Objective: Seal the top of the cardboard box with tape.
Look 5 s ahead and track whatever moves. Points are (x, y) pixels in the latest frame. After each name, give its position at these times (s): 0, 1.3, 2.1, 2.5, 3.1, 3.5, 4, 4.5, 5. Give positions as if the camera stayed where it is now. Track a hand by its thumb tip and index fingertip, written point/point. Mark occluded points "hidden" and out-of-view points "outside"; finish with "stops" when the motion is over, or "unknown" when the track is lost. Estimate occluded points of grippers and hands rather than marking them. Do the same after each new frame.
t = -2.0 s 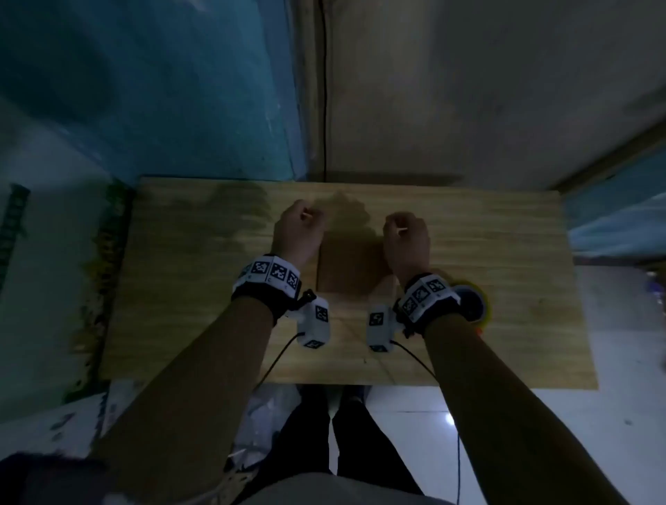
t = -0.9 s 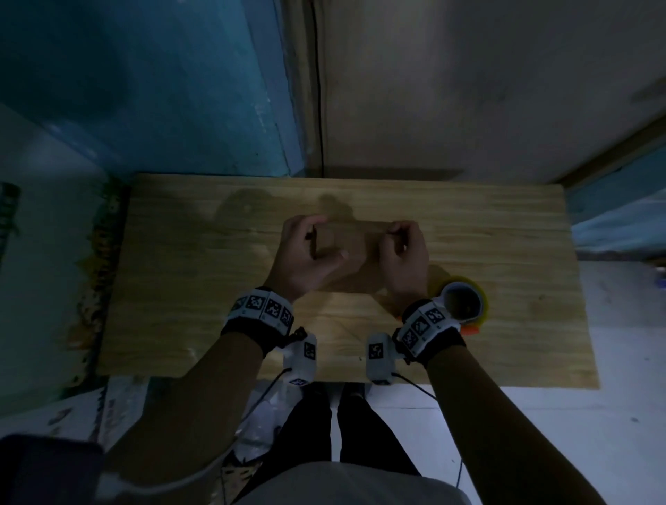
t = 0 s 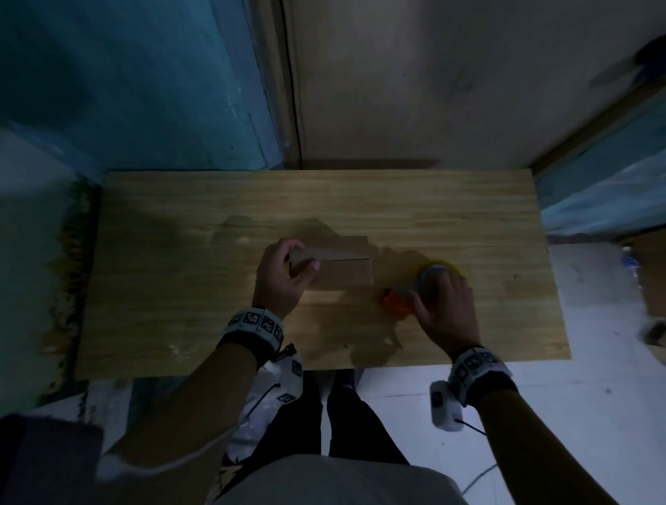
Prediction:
small brown cardboard box: (335, 262) (340, 263) (333, 273) (327, 276) stops
orange tape dispenser with tape roll: (421, 292) (390, 232) (308, 248) (300, 247) (300, 250) (299, 253) (295, 255) stops
left hand: (316, 263)/(304, 251) (318, 261)/(307, 255) (305, 272)/(301, 259) (286, 270)/(291, 257) (282, 261)/(289, 263) (282, 272)/(294, 273) (286, 275)/(293, 276) (281, 270)/(284, 270) (284, 281)/(294, 279)
right hand: (410, 294)/(426, 287) (394, 245)/(398, 216) (305, 239)/(309, 233) (297, 237)/(303, 233) (295, 238)/(302, 235) (287, 239)/(297, 235) stops

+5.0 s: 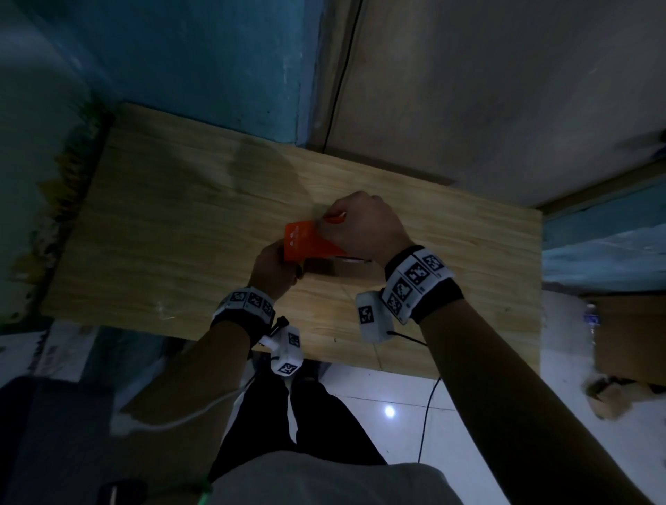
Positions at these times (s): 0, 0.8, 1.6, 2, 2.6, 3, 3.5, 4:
orange tape dispenser with tape roll: (322, 242) (320, 243) (322, 240) (323, 236) (326, 231) (327, 232) (339, 236) (367, 244)
left hand: (292, 262)/(304, 263) (300, 259)/(306, 253) (331, 271)/(325, 262) (324, 255)/(320, 245) (289, 247)/(295, 231) (295, 242)/(303, 242) (298, 242)/(304, 241) (296, 243)/(301, 247)
right hand: (313, 218)/(322, 222) (312, 218)/(322, 219) (316, 218)/(324, 217) (322, 210)/(327, 217) (326, 205)/(326, 214) (327, 205)/(328, 216) (336, 206)/(341, 223) (367, 213)/(371, 232)

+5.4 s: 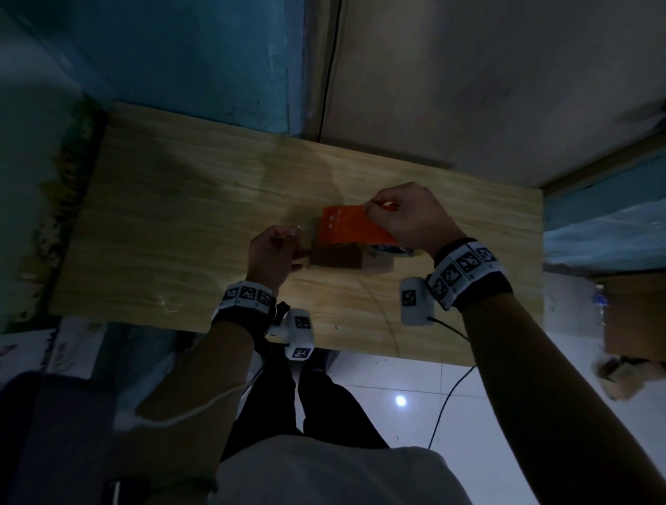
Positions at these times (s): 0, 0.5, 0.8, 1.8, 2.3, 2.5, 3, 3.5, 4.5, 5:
small brown cardboard box: (351, 257) (351, 257) (351, 257) (377, 258) (391, 263) (395, 265) (410, 261) (408, 258) (411, 257) (404, 250)
orange tape dispenser with tape roll: (362, 228) (357, 211) (355, 209) (414, 235) (478, 257) (524, 272) (556, 281) (546, 276) (532, 277) (507, 263)
left hand: (295, 233)/(301, 234) (301, 237)/(308, 235) (302, 232)/(312, 237) (321, 232)/(321, 221) (320, 235)/(321, 216) (322, 234)/(320, 218) (327, 234)/(326, 227) stops
right hand: (366, 201)/(366, 212) (362, 199)/(365, 210) (356, 199)/(359, 207) (361, 204)/(362, 209) (359, 225)/(398, 228) (378, 229)/(416, 233) (424, 242)/(456, 258) (459, 253)/(481, 270) (466, 266)/(488, 280) (426, 254)/(456, 261)

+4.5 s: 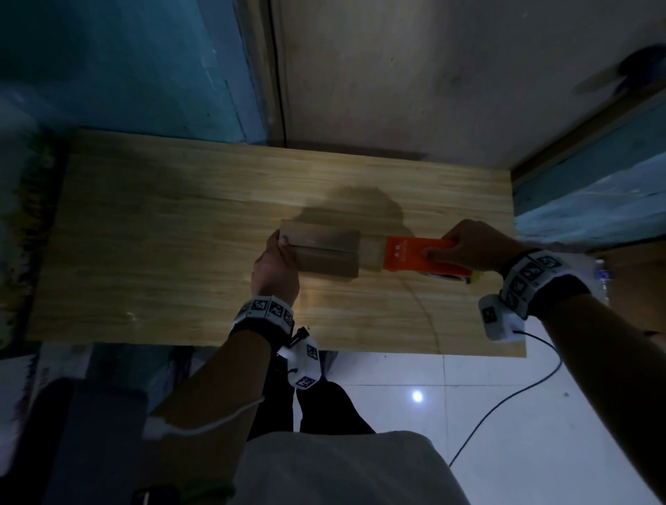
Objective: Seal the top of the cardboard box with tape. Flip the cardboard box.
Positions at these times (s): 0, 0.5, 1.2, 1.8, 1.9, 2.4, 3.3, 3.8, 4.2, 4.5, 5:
small brown cardboard box: (321, 249) (319, 247) (319, 247) (319, 247) (320, 248) (315, 245) (315, 245) (314, 246) (306, 243) stops
orange tape dispenser with tape roll: (427, 256) (399, 252) (389, 247) (380, 249) (387, 250) (388, 264) (412, 269) (414, 278) stops
left hand: (282, 234)/(284, 231) (280, 234)/(284, 230) (281, 233)/(283, 228) (281, 234)/(284, 231) (281, 235)/(283, 231) (277, 231)/(280, 228) (279, 232)/(281, 232) (279, 231)/(282, 232) (295, 225)/(276, 231) (289, 227)/(279, 223) (276, 225)/(298, 241)
right hand: (422, 253)/(446, 265) (382, 246)/(413, 249) (366, 232)/(404, 235) (370, 231)/(397, 238) (378, 232)/(405, 238) (372, 256)/(402, 259) (405, 280)/(419, 266) (373, 237)/(384, 232) (303, 235)/(341, 212) (322, 234)/(354, 210) (337, 233)/(351, 220)

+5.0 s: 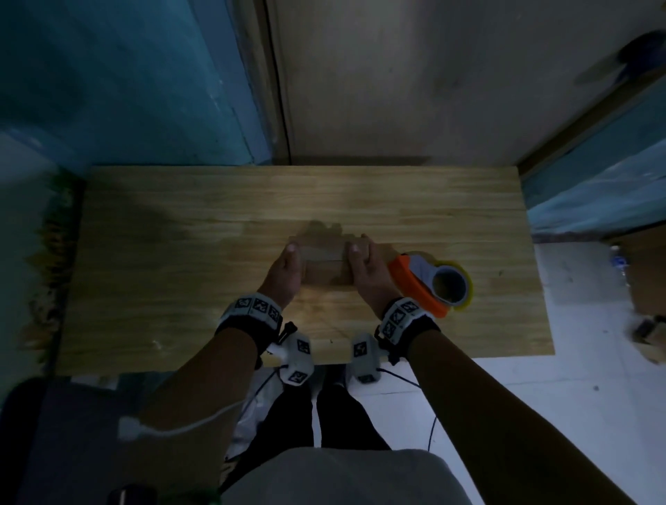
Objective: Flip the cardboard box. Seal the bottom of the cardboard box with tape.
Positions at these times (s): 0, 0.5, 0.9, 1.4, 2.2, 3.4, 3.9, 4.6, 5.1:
small brown cardboard box: (325, 259) (328, 246) (326, 271) (327, 278) (325, 277) (316, 288) stops
orange tape dispenser with tape roll: (431, 283) (431, 283) (431, 283) (431, 283) (398, 244) (303, 261) (303, 261) (309, 257) (320, 253)
left hand: (293, 243)/(315, 257) (278, 221)/(291, 234) (303, 264)/(288, 257) (305, 277)/(302, 261) (304, 275)/(300, 260) (299, 278)/(296, 268) (267, 257)/(284, 261) (274, 257)/(284, 272) (268, 244)/(277, 273)
right hand: (353, 246)/(365, 231) (359, 238)/(374, 224) (351, 273)/(365, 254) (349, 280)/(351, 258) (402, 262)/(411, 241) (297, 250)/(326, 255) (297, 246)/(327, 254) (306, 242)/(333, 251) (314, 237)/(356, 251)

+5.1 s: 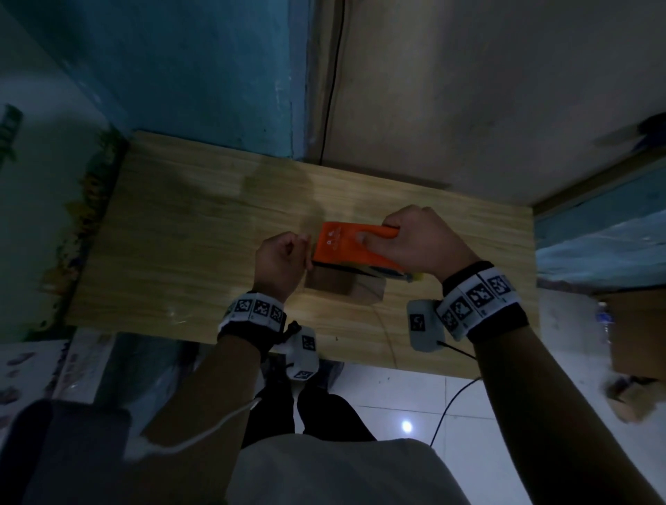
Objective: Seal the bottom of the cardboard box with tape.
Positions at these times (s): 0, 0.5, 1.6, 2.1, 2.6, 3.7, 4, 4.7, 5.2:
orange tape dispenser with tape roll: (359, 249) (356, 249) (340, 258) (339, 259) (341, 258) (346, 258) (350, 259) (372, 266) (376, 265)
left hand: (304, 233)/(309, 262) (284, 237)/(291, 261) (297, 267)/(301, 279) (301, 279)/(308, 276) (311, 250)/(316, 243) (311, 258)/(314, 249) (312, 260)/(310, 238) (322, 253)/(323, 234) (326, 242)/(323, 247)
right hand: (357, 233)/(389, 254) (351, 235)/(388, 255) (338, 240)/(361, 254) (336, 241)/(364, 259) (339, 241)/(368, 259) (343, 239)/(367, 259) (333, 244)/(368, 257) (363, 258)/(399, 271) (362, 253)/(395, 266)

